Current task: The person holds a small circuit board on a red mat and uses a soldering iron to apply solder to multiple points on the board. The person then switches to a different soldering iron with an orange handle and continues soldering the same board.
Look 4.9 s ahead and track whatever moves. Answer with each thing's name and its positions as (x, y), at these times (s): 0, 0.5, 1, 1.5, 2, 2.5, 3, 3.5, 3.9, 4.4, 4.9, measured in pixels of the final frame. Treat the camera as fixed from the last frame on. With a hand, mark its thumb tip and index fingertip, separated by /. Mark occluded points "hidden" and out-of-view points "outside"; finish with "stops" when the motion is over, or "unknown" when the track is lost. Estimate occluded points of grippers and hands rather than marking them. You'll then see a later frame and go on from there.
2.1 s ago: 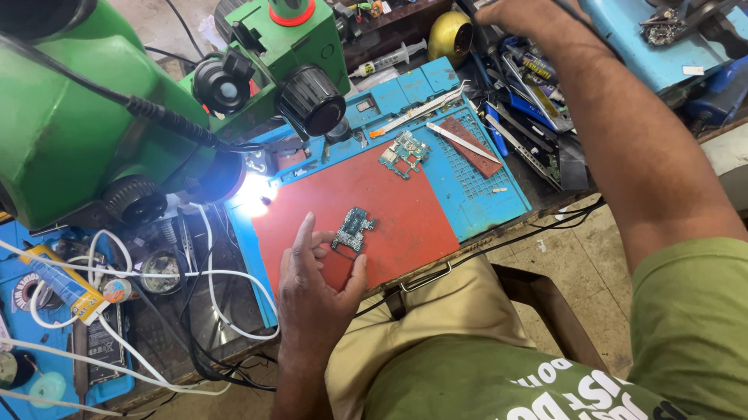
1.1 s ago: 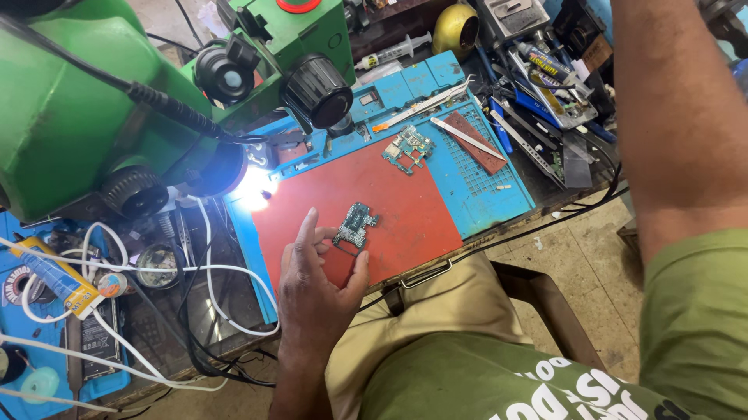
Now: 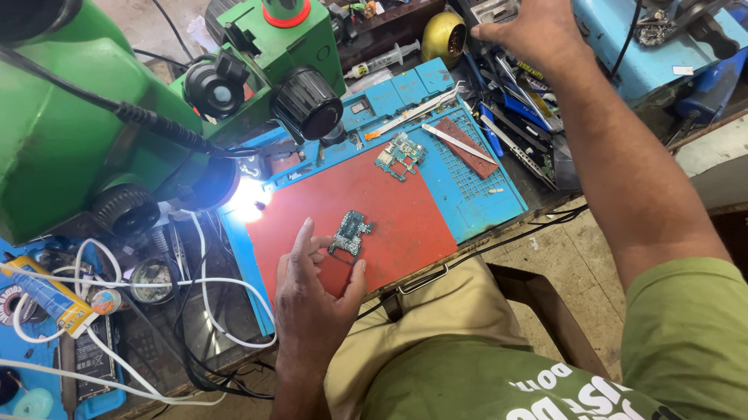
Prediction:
orange-handled soldering iron: hidden hidden hidden hidden hidden (320, 265) (449, 227) (462, 213) (467, 225) (479, 230) (447, 257)
left hand: (361, 268)/(307, 221) (368, 260)/(316, 214) (286, 240)/(250, 222) (221, 202)/(188, 188) (197, 272)/(191, 250) (423, 412)/(407, 367) (442, 406)/(431, 340) (382, 319)/(366, 314) (378, 251)/(329, 195) (379, 255)/(300, 203) (370, 258)/(298, 208)

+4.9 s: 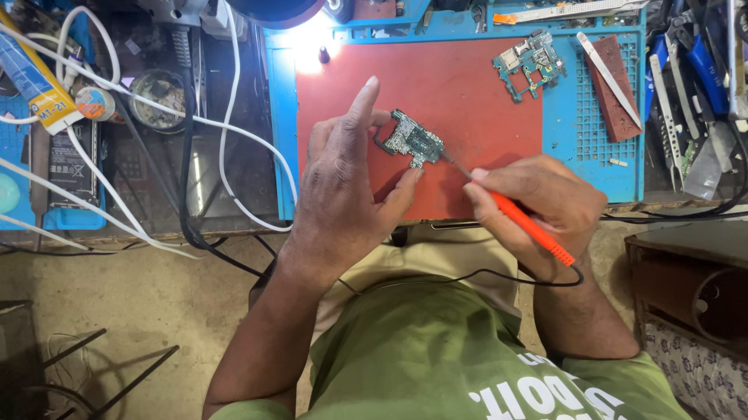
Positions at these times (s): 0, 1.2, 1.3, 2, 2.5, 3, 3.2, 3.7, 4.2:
orange-handled soldering iron: (512, 212) (500, 212) (506, 203) (540, 201) (503, 212) (491, 219) (493, 219) (500, 206) (494, 211)
right hand: (473, 196)/(480, 177) (470, 197)/(475, 179) (471, 194)/(477, 175) (496, 176)/(506, 158) (476, 190)/(482, 173) (466, 196)/(470, 180) stops

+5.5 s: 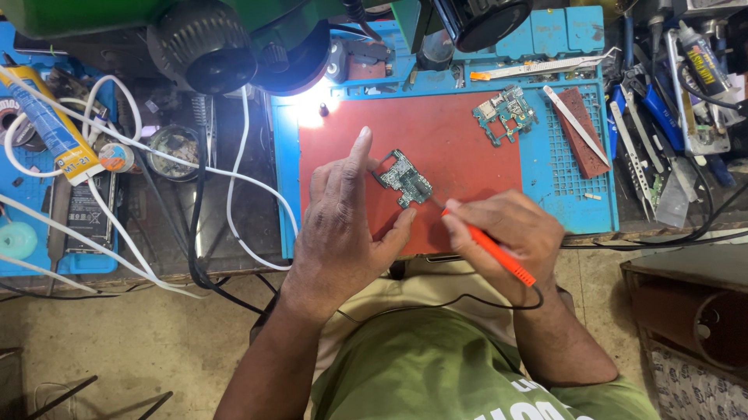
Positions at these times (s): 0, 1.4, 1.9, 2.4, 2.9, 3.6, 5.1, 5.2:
orange-handled soldering iron: (483, 240) (475, 239) (477, 230) (474, 236) (467, 238) (467, 232) (471, 241) (469, 241)
right hand: (449, 222)/(452, 204) (444, 220)/(447, 199) (444, 218)/(445, 197) (444, 219)/(443, 200) (439, 220)/(438, 199) (435, 220)/(435, 197) (440, 218)/(444, 197) (439, 217)/(444, 199)

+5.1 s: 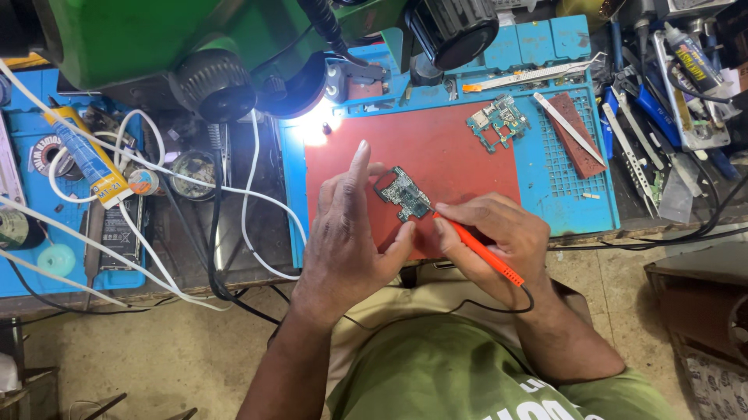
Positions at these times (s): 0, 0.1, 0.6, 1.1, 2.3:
orange-handled soldering iron: (475, 245) (473, 245) (477, 242) (475, 239) (456, 246)
left hand: (412, 226)/(359, 142) (412, 226)/(357, 143) (414, 228)/(355, 142) (409, 227)/(352, 142) (384, 220)/(347, 142)
right hand: (444, 224)/(446, 203) (442, 224)/(446, 205) (440, 225)/(442, 208) (439, 225)/(437, 207) (427, 230)/(425, 211)

